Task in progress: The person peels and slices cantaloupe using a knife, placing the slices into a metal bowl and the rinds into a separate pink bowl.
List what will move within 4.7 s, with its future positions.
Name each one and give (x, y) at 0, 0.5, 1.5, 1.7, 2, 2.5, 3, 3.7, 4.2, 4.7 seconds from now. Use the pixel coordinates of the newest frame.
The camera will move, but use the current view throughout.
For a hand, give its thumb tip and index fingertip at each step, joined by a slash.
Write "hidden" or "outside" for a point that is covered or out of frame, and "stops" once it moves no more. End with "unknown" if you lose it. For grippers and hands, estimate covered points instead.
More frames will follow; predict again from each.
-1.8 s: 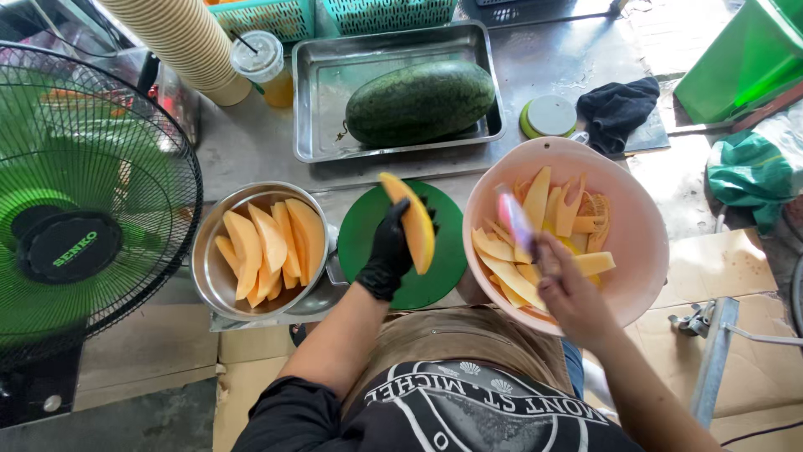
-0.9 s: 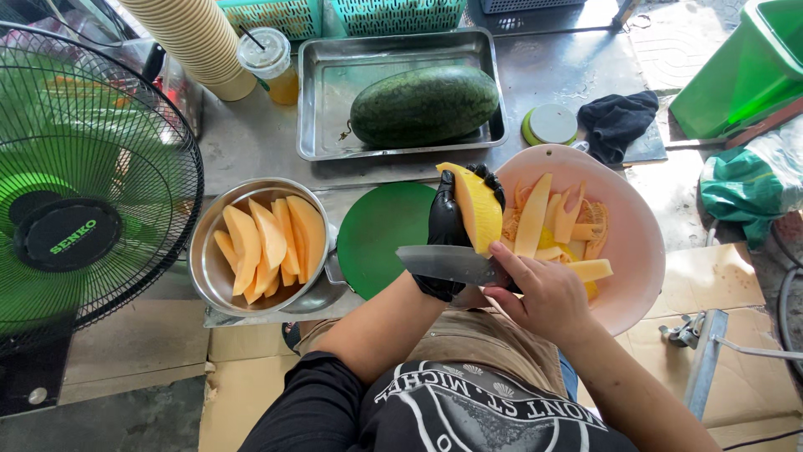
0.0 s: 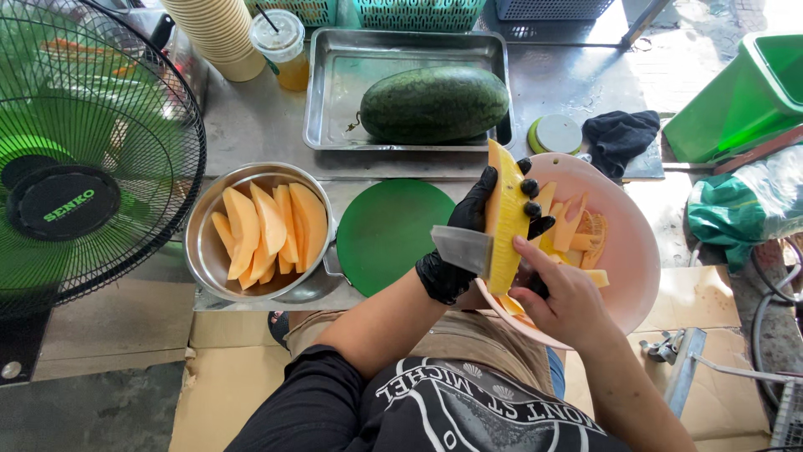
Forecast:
cantaloupe slice: (503, 216) (513, 227) (501, 257) (500, 256) (506, 254) (505, 268) (508, 267) (483, 238) (493, 248) (505, 241)
black-handled knife: (483, 256) (503, 234) (499, 233) (498, 233) (505, 228) (527, 226) (541, 222) (594, 212) (613, 208) (702, 216)
yellow cantaloupe rind strip: (509, 226) (529, 231) (519, 255) (520, 250) (523, 248) (521, 267) (514, 273) (559, 250) (566, 241) (542, 217)
left hand: (489, 168)/(528, 164) (503, 179)/(539, 176) (512, 199)/(538, 190) (514, 207)/(537, 199) (517, 215)/(536, 212) (529, 232)/(547, 222) (528, 237)/(543, 246) (501, 223)/(516, 203) (515, 254)/(528, 211) (517, 258)/(533, 212)
right hand: (515, 293)/(521, 239) (528, 275)/(543, 231) (531, 279)/(543, 231) (533, 276)/(545, 225) (541, 275)/(554, 219) (556, 272)/(565, 226) (565, 266)/(571, 222) (605, 253)/(598, 216) (617, 248)/(624, 200) (691, 259)/(743, 212)

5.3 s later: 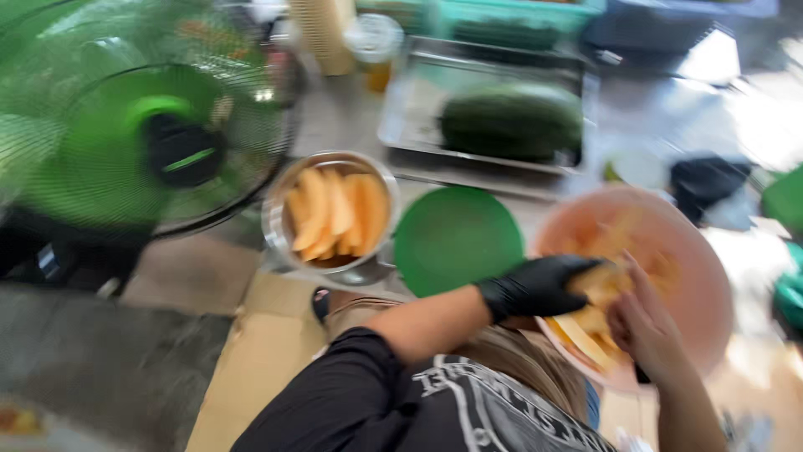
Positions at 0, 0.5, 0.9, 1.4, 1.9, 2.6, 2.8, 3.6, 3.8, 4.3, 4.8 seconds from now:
cantaloupe slice: (600, 281) (410, 192) (336, 196) (300, 211) stops
black-handled knife: (690, 264) (629, 254) (631, 288) (725, 318) (654, 318) hidden hidden hidden hidden hidden hidden
whole watermelon: (511, 123) (511, 123) (511, 123) (511, 123) (511, 123) (511, 123) (511, 123) (511, 123) (511, 123) (530, 119) (526, 120)
left hand: (584, 305)/(600, 264) (405, 214)/(403, 196) (357, 182)/(327, 156) (519, 265)/(520, 254) (579, 306)/(574, 319) (363, 280)/(377, 287) (347, 291)/(360, 290) (313, 294)/(333, 296) (330, 292)/(345, 295) (327, 299)/(334, 289) (304, 284)/(313, 281)
right hand: (626, 297)/(626, 263) (625, 274)/(623, 250) (621, 297)/(641, 271) (712, 337)/(779, 309) (658, 352)/(698, 315) (550, 263)/(565, 231) (483, 268)/(484, 236) (458, 188)/(455, 157) (455, 150)/(452, 123) (435, 123)/(437, 110) (437, 138)/(436, 136)

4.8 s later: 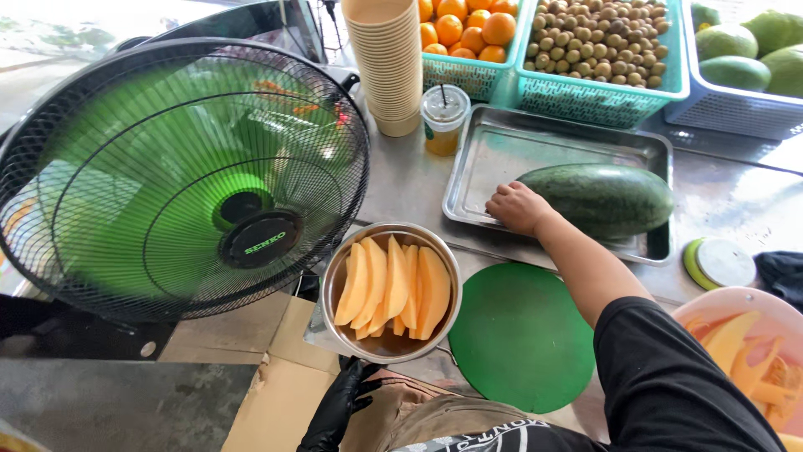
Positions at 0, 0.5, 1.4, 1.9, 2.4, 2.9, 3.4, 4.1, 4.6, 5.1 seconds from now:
pink plastic bowl: (743, 364) (743, 364) (743, 364) (743, 364) outside outside outside stops
whole watermelon: (592, 201) (586, 187) (615, 204) (673, 214) stops
small green kitchen scale: (719, 265) (719, 265) (719, 265) (719, 265) (719, 265) (719, 265) (719, 265) (767, 298) (643, 331) (634, 361)
brown paper bowl: (378, 10) (378, 10) (378, 10) (378, 10) (378, 10) (378, 10) (378, 10) (378, 10) (378, 10) (269, 46)
left hand: (357, 365)/(363, 357) (370, 345)/(383, 346) (372, 387)/(382, 393) (578, 381)/(580, 360) (699, 395)/(690, 374) (508, 374)/(514, 359) (478, 373)/(479, 353) (509, 401)/(501, 369) (471, 241)/(461, 209) (310, 41)/(297, 27)
right hand: (497, 215)/(495, 212) (512, 236)/(494, 217) (574, 207)/(569, 176) outside outside outside outside/(798, 281) (750, 324)/outside (643, 338)/(691, 325) (697, 395)/(714, 377)

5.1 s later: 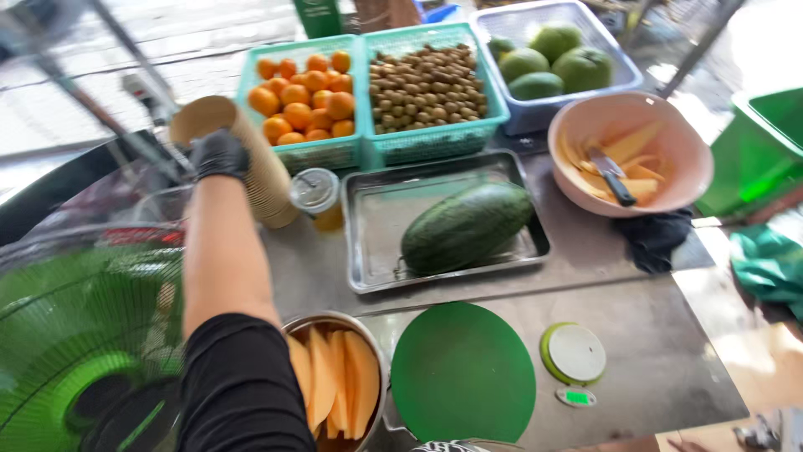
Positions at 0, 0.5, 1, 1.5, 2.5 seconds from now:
black-handled knife: (610, 173) (688, 219) (793, 256) (727, 389) (695, 446)
brown paper bowl: (205, 126) (292, 44) (529, 309) (578, 376) (610, 402)
left hand: (239, 119)/(228, 108) (322, 86)/(318, 78) (504, 360)/(517, 351) (558, 431)/(565, 421) (395, 339)/(372, 312)
right hand: (629, 408)/(644, 388) (678, 234)/(704, 219) (770, 307)/(790, 293) (730, 410)/(702, 403) outside

